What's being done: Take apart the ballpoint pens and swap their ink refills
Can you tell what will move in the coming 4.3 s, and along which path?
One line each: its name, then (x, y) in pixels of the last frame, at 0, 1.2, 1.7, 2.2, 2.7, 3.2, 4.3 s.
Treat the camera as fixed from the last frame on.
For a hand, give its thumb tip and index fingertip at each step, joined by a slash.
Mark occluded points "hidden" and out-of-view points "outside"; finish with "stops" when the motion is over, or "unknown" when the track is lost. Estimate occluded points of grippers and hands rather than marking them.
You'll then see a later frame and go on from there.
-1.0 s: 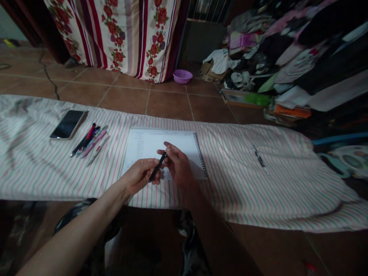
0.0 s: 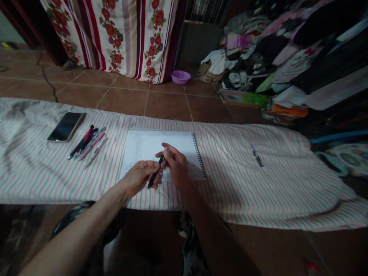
black pen with pink end: (158, 169) (157, 169) (156, 169) (159, 170) (162, 172) (161, 172) (150, 162)
left hand: (161, 164)/(162, 173) (161, 164)/(161, 173) (160, 164)/(160, 174) (163, 166)/(163, 174) (167, 167)/(167, 176) (164, 167)/(170, 175) (153, 159)/(156, 164)
right hand: (164, 149)/(161, 145) (164, 151)/(161, 144) (164, 151)/(161, 144) (164, 151)/(162, 145) (167, 152)/(166, 149) (167, 151)/(166, 148) (152, 143)/(152, 142)

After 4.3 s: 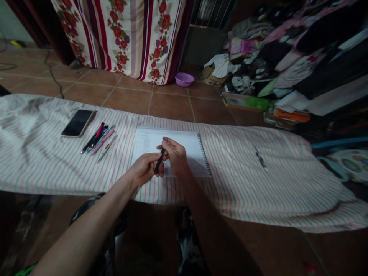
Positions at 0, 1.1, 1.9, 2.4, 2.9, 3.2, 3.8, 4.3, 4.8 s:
black pen with pink end: (160, 158) (163, 157) (166, 158) (167, 158) (167, 155) (173, 150) (174, 149) (188, 144) (187, 150)
left hand: (164, 155)/(166, 160) (165, 155)/(167, 163) (169, 156)/(170, 164) (169, 156)/(170, 164) (165, 150)/(173, 161) (168, 154)/(176, 157) (169, 155)/(173, 156) (163, 149)/(164, 153) (164, 159)/(167, 160)
right hand: (163, 140)/(162, 140) (167, 141)/(166, 133) (174, 141)/(169, 135) (174, 143)/(175, 139) (177, 143)/(178, 142) (181, 142)/(182, 144) (185, 141)/(186, 143) (197, 141)/(199, 138) (191, 145)/(189, 147)

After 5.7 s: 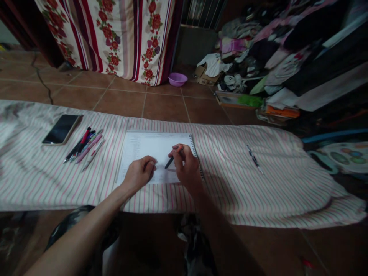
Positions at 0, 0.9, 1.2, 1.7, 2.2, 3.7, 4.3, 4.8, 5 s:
black pen with pink end: (173, 159) (153, 153) (117, 152) (107, 153) (105, 157) stops
white pen barrel: (91, 159) (91, 159) (90, 154) (88, 146) (85, 138) (145, 155) stops
left hand: (154, 162)/(157, 164) (150, 162)/(152, 162) (113, 157)/(113, 158) (99, 156)/(98, 156) (94, 149)/(94, 151) (159, 156)/(157, 152) stops
right hand: (177, 151)/(176, 149) (164, 152)/(170, 138) (162, 153)/(163, 144) (159, 155)/(158, 148) (160, 155)/(158, 149) (168, 152)/(167, 156) (168, 153)/(167, 147) (168, 154)/(168, 153) (170, 152)/(169, 155)

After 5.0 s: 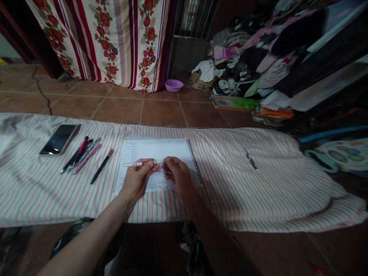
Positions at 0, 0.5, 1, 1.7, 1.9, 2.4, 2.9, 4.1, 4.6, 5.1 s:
small pen tip piece: hidden hidden hidden (164, 162) (164, 162) (167, 159) (175, 159) (176, 159) hidden hidden
left hand: (155, 163)/(153, 161) (156, 164)/(153, 162) (156, 163)/(152, 161) (152, 160)/(150, 160) (151, 161)/(150, 160) (149, 160)/(147, 160) (146, 160)/(145, 161) stops
right hand: (166, 159)/(165, 162) (166, 160)/(166, 158) (165, 162)/(165, 163) (168, 160)/(167, 159) (168, 160)/(167, 158) (171, 159)/(170, 156) (176, 160)/(173, 156) (179, 163)/(173, 160) (181, 163)/(176, 160) (185, 160)/(184, 158)

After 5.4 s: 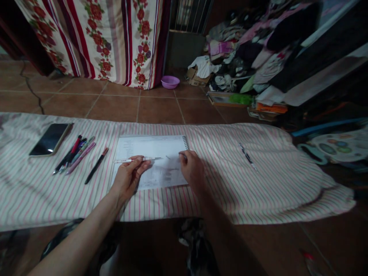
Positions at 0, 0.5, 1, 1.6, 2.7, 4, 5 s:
white pen barrel: (132, 160) (136, 161) (133, 160) (135, 161) (140, 162) (135, 168) (140, 165)
thin ink refill: (157, 158) (159, 161) (163, 158) (172, 151) stops
left hand: (141, 159)/(141, 159) (146, 160)/(145, 160) (142, 158)/(140, 159) (143, 160)/(142, 161) (154, 163)/(153, 167) (132, 172)/(134, 168) (138, 168)/(140, 164)
right hand: (182, 155)/(180, 154) (165, 162)/(163, 157) (177, 156)/(174, 158) (183, 152)/(183, 153) (157, 167)/(153, 166) (176, 155)/(173, 154) (179, 153)/(178, 153)

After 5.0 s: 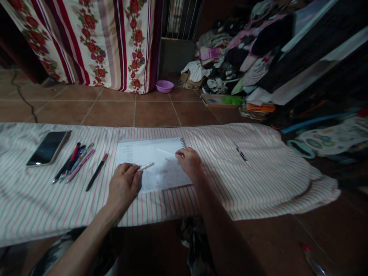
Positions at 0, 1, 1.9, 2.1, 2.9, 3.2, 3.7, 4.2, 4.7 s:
white pen barrel: (141, 169) (139, 166) (143, 168) (144, 169) (147, 168) (147, 169) (147, 170) (141, 168) (134, 166)
thin ink refill: (170, 153) (170, 156) (166, 160) (162, 164) (158, 163) (157, 165) (156, 165) (161, 159) (164, 155)
right hand: (178, 155)/(176, 155) (182, 154)/(179, 154) (178, 158)/(176, 159) (174, 159)/(171, 161) (166, 162)/(162, 158) (163, 164)/(159, 161) (162, 164)/(159, 163) (175, 153)/(173, 154) (178, 151)/(178, 151)

